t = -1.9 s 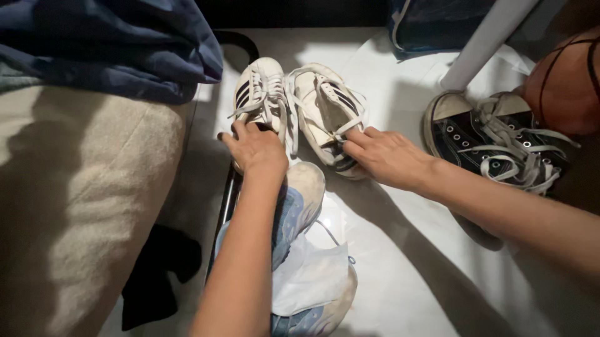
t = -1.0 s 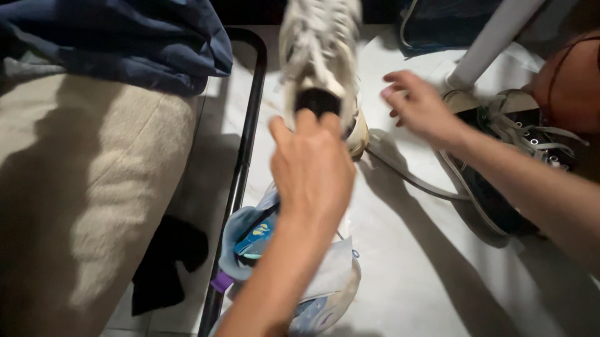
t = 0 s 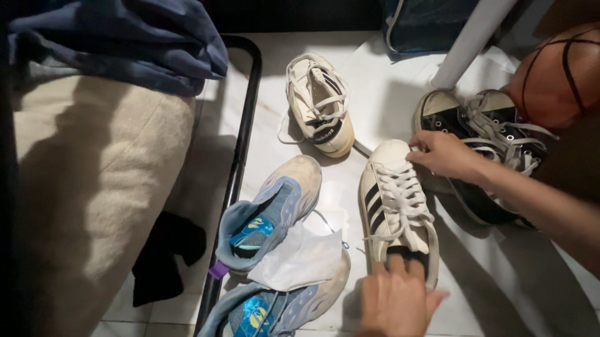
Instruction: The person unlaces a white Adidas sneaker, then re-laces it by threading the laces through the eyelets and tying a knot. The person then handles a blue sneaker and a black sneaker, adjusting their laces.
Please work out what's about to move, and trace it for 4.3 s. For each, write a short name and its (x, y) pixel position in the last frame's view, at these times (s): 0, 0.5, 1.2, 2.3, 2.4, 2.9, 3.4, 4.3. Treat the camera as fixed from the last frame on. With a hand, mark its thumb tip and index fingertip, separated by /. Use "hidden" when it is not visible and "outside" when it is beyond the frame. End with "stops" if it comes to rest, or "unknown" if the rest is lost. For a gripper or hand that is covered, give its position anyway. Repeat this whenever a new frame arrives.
left hand: (442, 295)/(410, 275) (396, 228)/(385, 219) (377, 160)/(382, 163) (398, 194)/(390, 175) (398, 210)/(403, 183) (401, 226)/(404, 220) (391, 222)/(384, 220) (412, 209)/(407, 214)
right hand: (407, 156)/(412, 145) (399, 184)/(407, 192) (400, 216)/(401, 213) (438, 149)/(440, 110) (430, 171)/(436, 141) (414, 226)/(429, 223) (420, 208)/(431, 217) (420, 210)/(431, 213)

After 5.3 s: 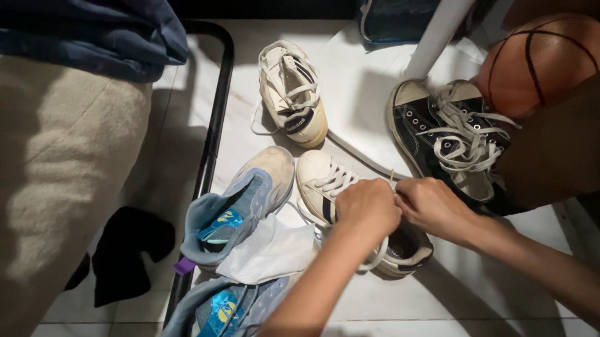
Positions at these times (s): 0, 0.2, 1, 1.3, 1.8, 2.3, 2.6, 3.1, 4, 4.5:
white Adidas sneaker with black stripes: (362, 213) (363, 216) (367, 212) (364, 213) (364, 211) (358, 194) (366, 184) (367, 190) (370, 189) (358, 177)
left hand: (398, 209)/(382, 205) (386, 200)/(381, 204) (251, 48)/(259, 54) (313, 138)/(296, 105) (365, 218)/(363, 221) (358, 187)/(349, 194) (345, 176)/(339, 182) (352, 197)/(344, 201) (359, 200)/(355, 209) (332, 178)/(327, 185)
right hand: (395, 197)/(407, 200) (397, 199)/(405, 201) (398, 191)/(404, 195) (392, 200)/(400, 200) (382, 217)/(379, 209) (392, 167)/(404, 171) (409, 160)/(416, 167) (382, 196)/(372, 177) (377, 208)/(379, 207) (453, 170)/(454, 176)

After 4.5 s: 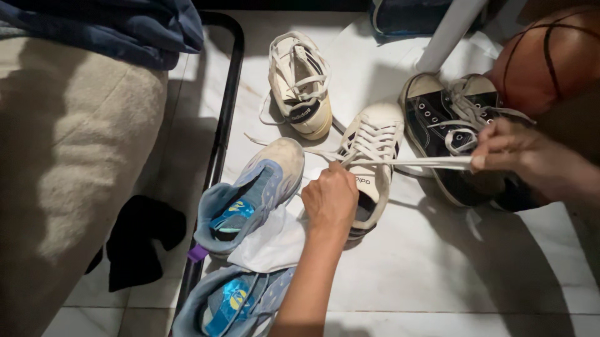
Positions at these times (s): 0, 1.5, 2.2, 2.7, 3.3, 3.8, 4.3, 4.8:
white Adidas sneaker with black stripes: (367, 170) (374, 176) (378, 175) (375, 176) (372, 172) (375, 174) (393, 178) (386, 177)
left hand: (341, 170)/(336, 177) (365, 186)/(359, 193) (366, 191)/(352, 161) (365, 191)/(352, 168) (364, 182)/(373, 157) (387, 170)/(386, 167) (376, 200)/(374, 190) (415, 198)/(410, 191)
right hand: (465, 165)/(465, 170) (414, 186)/(417, 200) (379, 190)/(381, 181) (380, 192)/(380, 184) (411, 193)/(406, 189) (399, 192)/(409, 176) (419, 160)/(429, 162) (418, 165)/(429, 170)

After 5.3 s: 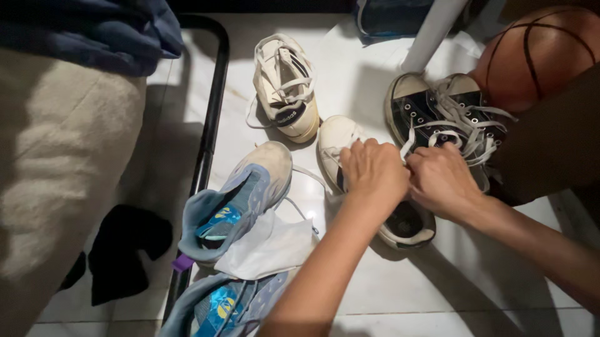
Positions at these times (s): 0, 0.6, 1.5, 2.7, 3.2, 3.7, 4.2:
white Adidas sneaker with black stripes: (377, 182) (373, 180) (368, 184) (358, 180) (357, 180) (355, 180) (362, 181)
left hand: (410, 172)/(391, 164) (386, 242)/(382, 232) (363, 199)/(353, 185) (344, 181)/(343, 181) (342, 180)/(340, 183) (341, 181)/(337, 182) (356, 183)/(344, 174)
right hand: (406, 174)/(416, 174) (400, 168)/(416, 174) (368, 191)/(362, 180) (358, 185)/(359, 172) (473, 126)/(478, 112) (347, 186)/(351, 176) (426, 126)/(430, 114)

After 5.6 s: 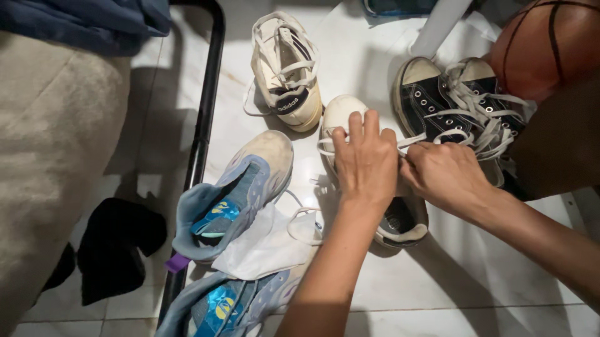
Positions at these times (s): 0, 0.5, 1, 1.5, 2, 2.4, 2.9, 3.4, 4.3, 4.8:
white Adidas sneaker with black stripes: (373, 171) (374, 172) (376, 175) (379, 175) (379, 176) (378, 175) (376, 176) (374, 173) (382, 177) (384, 176)
left hand: (387, 148)/(384, 143) (369, 154)/(361, 151) (324, 167)/(306, 135) (392, 153)/(385, 148) (392, 168)/(393, 165) (379, 222)/(386, 220) (382, 199)/(357, 173) (362, 181)/(361, 180) (368, 177)/(366, 178) (365, 176)/(362, 179)
right hand: (404, 164)/(420, 168) (402, 155)/(419, 165) (403, 159)/(420, 167) (399, 159)/(419, 166) (399, 156)/(418, 167) (400, 154)/(417, 169) (379, 187)/(368, 157) (386, 157)/(382, 152) (378, 169)/(380, 157) (495, 110)/(502, 82)

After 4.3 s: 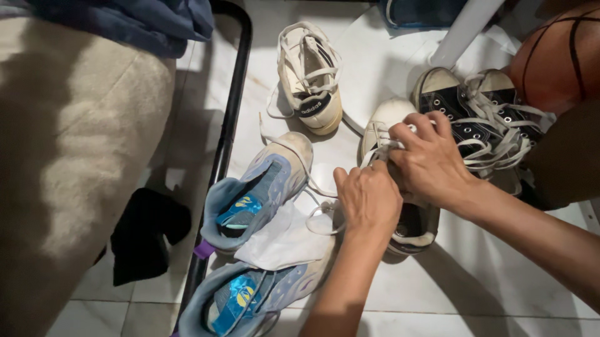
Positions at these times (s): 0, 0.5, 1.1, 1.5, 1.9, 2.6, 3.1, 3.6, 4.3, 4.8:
white Adidas sneaker with black stripes: (399, 176) (401, 177) (399, 178) (399, 177) (401, 177) (401, 179) (427, 179) (420, 183) (421, 195) (418, 193)
left hand: (386, 176)/(383, 177) (382, 175)/(379, 178) (383, 175)/(379, 178) (383, 175)/(378, 178) (398, 176)/(377, 169) (414, 160)/(419, 157) (427, 191)/(428, 186) (422, 159)/(417, 161) (428, 174)/(410, 168) (426, 158)/(423, 168)
right hand: (395, 169)/(398, 157) (513, 116)/(521, 89) (401, 167)/(397, 156) (485, 125)/(474, 131) (467, 132)/(471, 100) (429, 173)/(437, 166) (446, 143)/(453, 137) (434, 159)/(441, 156) stops

